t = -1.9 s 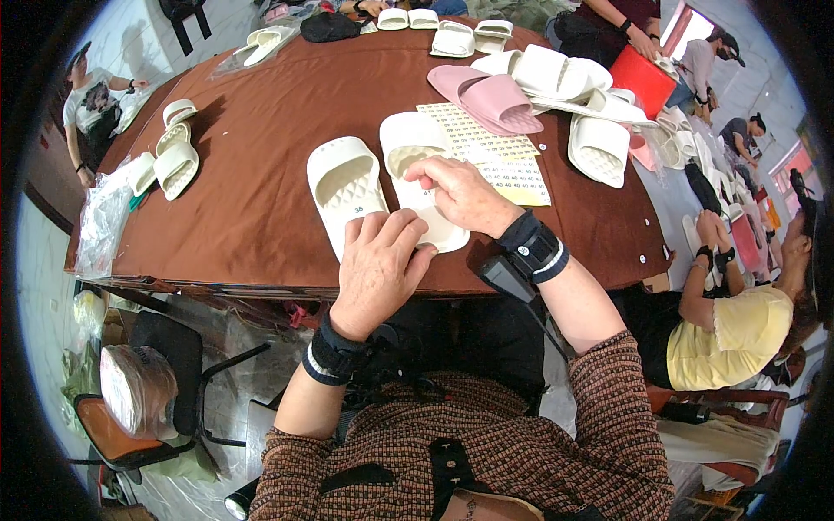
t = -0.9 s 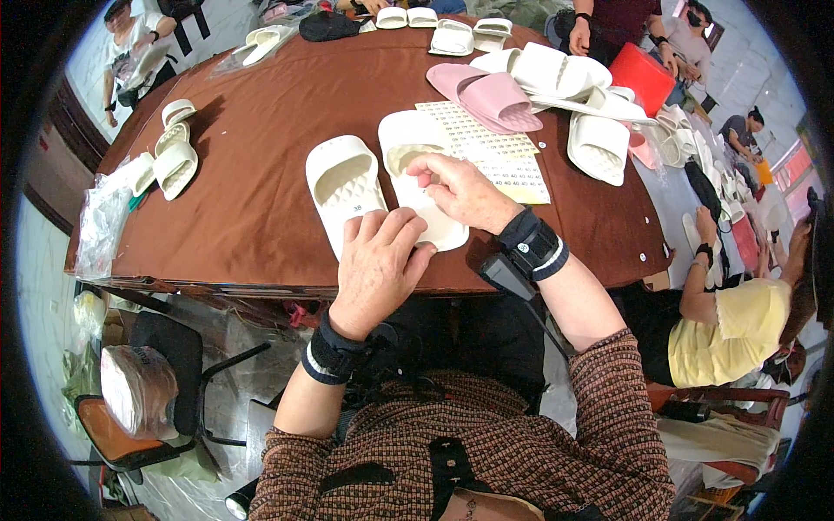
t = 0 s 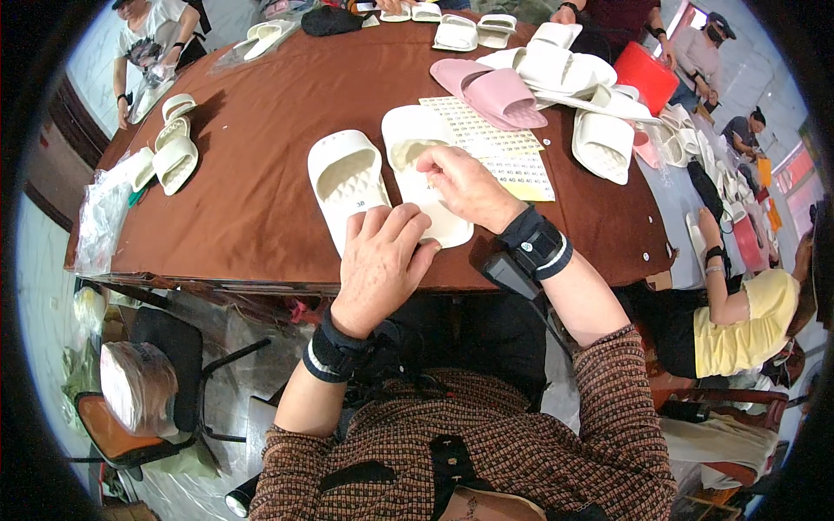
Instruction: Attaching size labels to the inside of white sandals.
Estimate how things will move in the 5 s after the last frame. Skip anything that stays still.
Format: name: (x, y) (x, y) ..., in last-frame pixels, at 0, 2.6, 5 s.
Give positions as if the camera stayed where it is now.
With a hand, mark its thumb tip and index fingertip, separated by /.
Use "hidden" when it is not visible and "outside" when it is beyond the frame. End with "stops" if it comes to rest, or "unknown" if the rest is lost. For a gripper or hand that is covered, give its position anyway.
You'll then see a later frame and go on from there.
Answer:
right hand: (431, 175)/(424, 167) (446, 180)/(439, 172) (451, 190)/(450, 180)

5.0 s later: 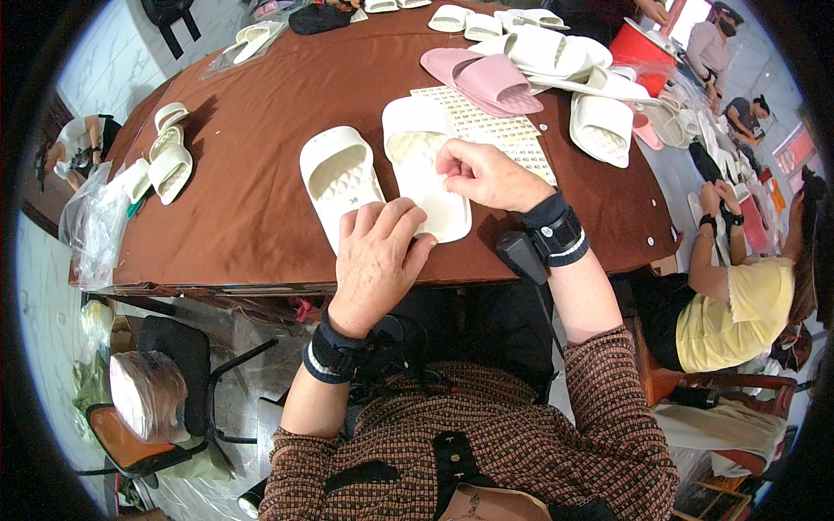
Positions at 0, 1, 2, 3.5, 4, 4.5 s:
white slide sandal: (341, 182) (341, 182) (347, 194) (318, 196) (367, 215) (390, 224)
white slide sandal: (424, 168) (424, 168) (427, 165) (436, 173) (520, 148) (501, 183)
left hand: (426, 241)/(421, 216) (437, 243)/(430, 221) (336, 224)/(327, 206) (280, 175)/(281, 150) (319, 211)/(305, 179) (353, 250)/(341, 199)
right hand: (447, 180)/(445, 170) (458, 165)/(454, 156) (462, 151)/(455, 143) (420, 126)/(428, 109) (562, 108)/(558, 116) (554, 141)/(555, 158)

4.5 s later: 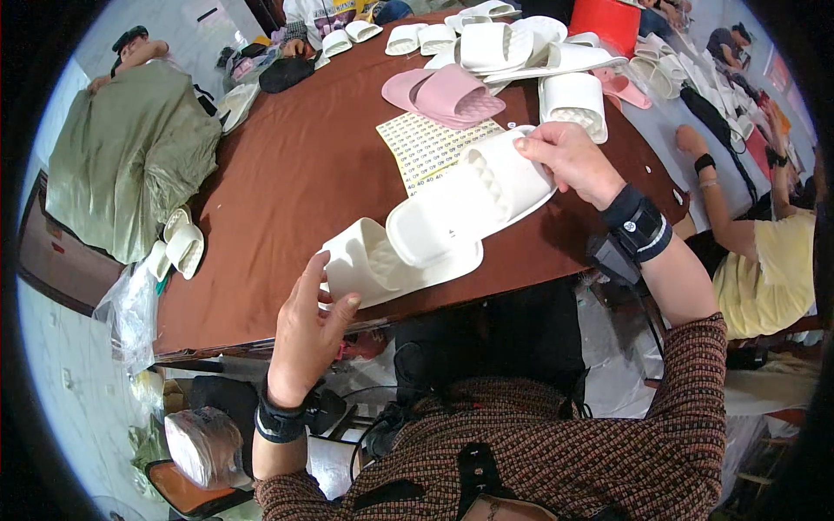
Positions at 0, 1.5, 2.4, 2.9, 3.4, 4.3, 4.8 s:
white slide sandal: (378, 263) (372, 263) (542, 140) stops
white slide sandal: (474, 198) (461, 231) (607, 145) (618, 162) (620, 169) stops
white slide sandal, size 41: (185, 249) (185, 249) (185, 249) (190, 240) (209, 240) (237, 214) (328, 176)
white slide sandal, size 41: (177, 221) (177, 221) (177, 221) (168, 232) (163, 261) (183, 237) (262, 162)
left hand: (346, 295)/(325, 252) (357, 300)/(344, 267) (313, 283)/(304, 266) (203, 248)/(196, 249) (184, 241)/(183, 250) (223, 204)/(225, 213) (313, 162)/(308, 171)
right hand: (515, 139)/(525, 155) (482, 219)/(486, 225) (655, 174)/(655, 145) (582, 181)/(567, 151) (540, 219)/(526, 195) (537, 227)/(524, 206) (533, 226)/(521, 208)

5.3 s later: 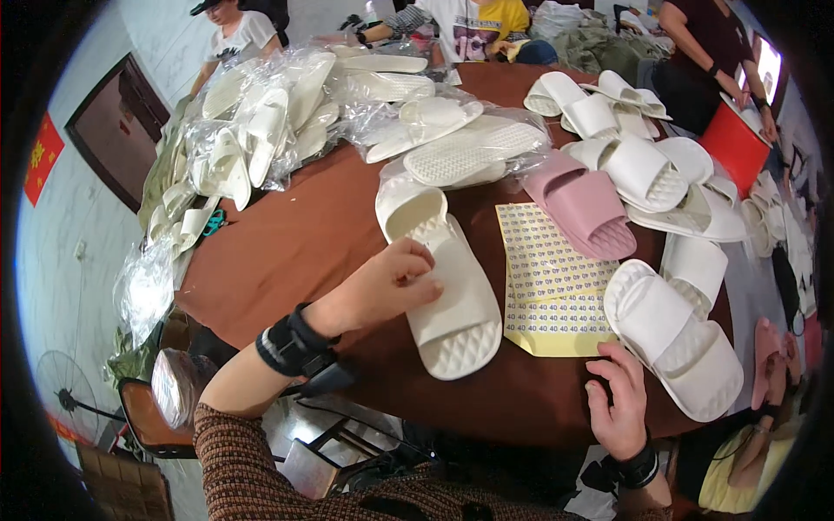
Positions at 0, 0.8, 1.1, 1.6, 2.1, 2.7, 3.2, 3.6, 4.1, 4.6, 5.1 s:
white slide sandal, size 41: (450, 302) (482, 367) (482, 367) (482, 367) (482, 367) (482, 367) (482, 367) (482, 367) (460, 340) (506, 378) (518, 448)
white slide sandal, size 41: (412, 215) (428, 242) (428, 242) (428, 242) (428, 242) (428, 242) (428, 242) (428, 242) (427, 248) (430, 295) (417, 292)
left hand: (438, 289)/(433, 286) (506, 271)/(500, 257) (505, 249)/(499, 246) (515, 253)/(511, 252) (519, 245)/(516, 245) (532, 248)/(527, 244) (454, 261)/(450, 245) (397, 319)/(398, 300) (413, 341)/(419, 315) (405, 359)/(416, 327) (404, 336)/(407, 294)
right hand: (594, 386)/(596, 368) (590, 378)/(592, 359) (437, 455)/(423, 437) (367, 448)/(360, 440) (358, 456)/(358, 449) (445, 410)/(449, 403) (570, 357)/(573, 348) (513, 368)/(516, 333) (506, 349)/(507, 303) (558, 367)/(552, 334) (571, 431)/(567, 395)

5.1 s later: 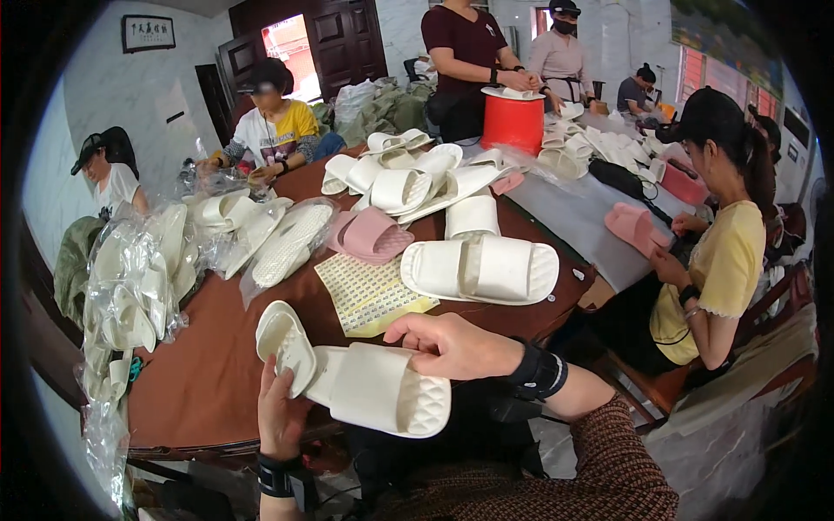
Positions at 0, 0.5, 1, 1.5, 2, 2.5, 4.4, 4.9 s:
white slide sandal, size 41: (378, 388) (408, 359) (415, 329) (394, 372) (321, 355) (272, 382) (314, 356) (314, 356)
white slide sandal, size 41: (285, 345) (277, 350) (329, 362) (308, 334) (308, 334) (308, 334) (358, 322) (390, 299)
left hand: (285, 371)/(279, 350) (279, 374)/(270, 351) (332, 396)/(318, 365) (332, 383)/(312, 345) (273, 402)/(283, 391) (258, 404)/(269, 400) (353, 404)/(326, 368) (373, 418)/(366, 398)
right hand: (414, 362)/(391, 339) (460, 327)/(437, 302) (472, 298)/(456, 266) (455, 312)/(426, 276) (418, 280)/(402, 265) (389, 384)/(366, 360) (393, 339)/(383, 323) (421, 306)/(409, 297)

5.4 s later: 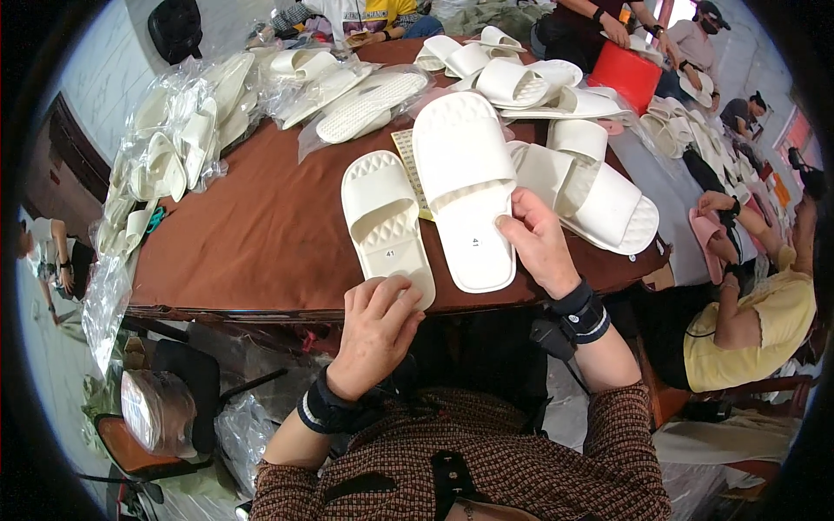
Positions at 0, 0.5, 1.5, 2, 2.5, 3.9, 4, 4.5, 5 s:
white slide sandal, size 41: (467, 191) (460, 199) (451, 222) (439, 225) (434, 221) stops
left hand: (414, 317)/(418, 295) (412, 316)/(416, 295) (403, 312)/(406, 289) (390, 305)/(389, 279) (392, 306)/(389, 279) (431, 297)/(437, 263) (431, 297)/(438, 263) unknown
right hand: (498, 218)/(490, 205) (491, 220)/(482, 207) (476, 224)/(477, 192) (467, 225)/(458, 206) (457, 241)/(449, 219) (462, 242)/(451, 217) (462, 242)/(450, 217) (456, 240)/(445, 219) (468, 242)/(448, 216)

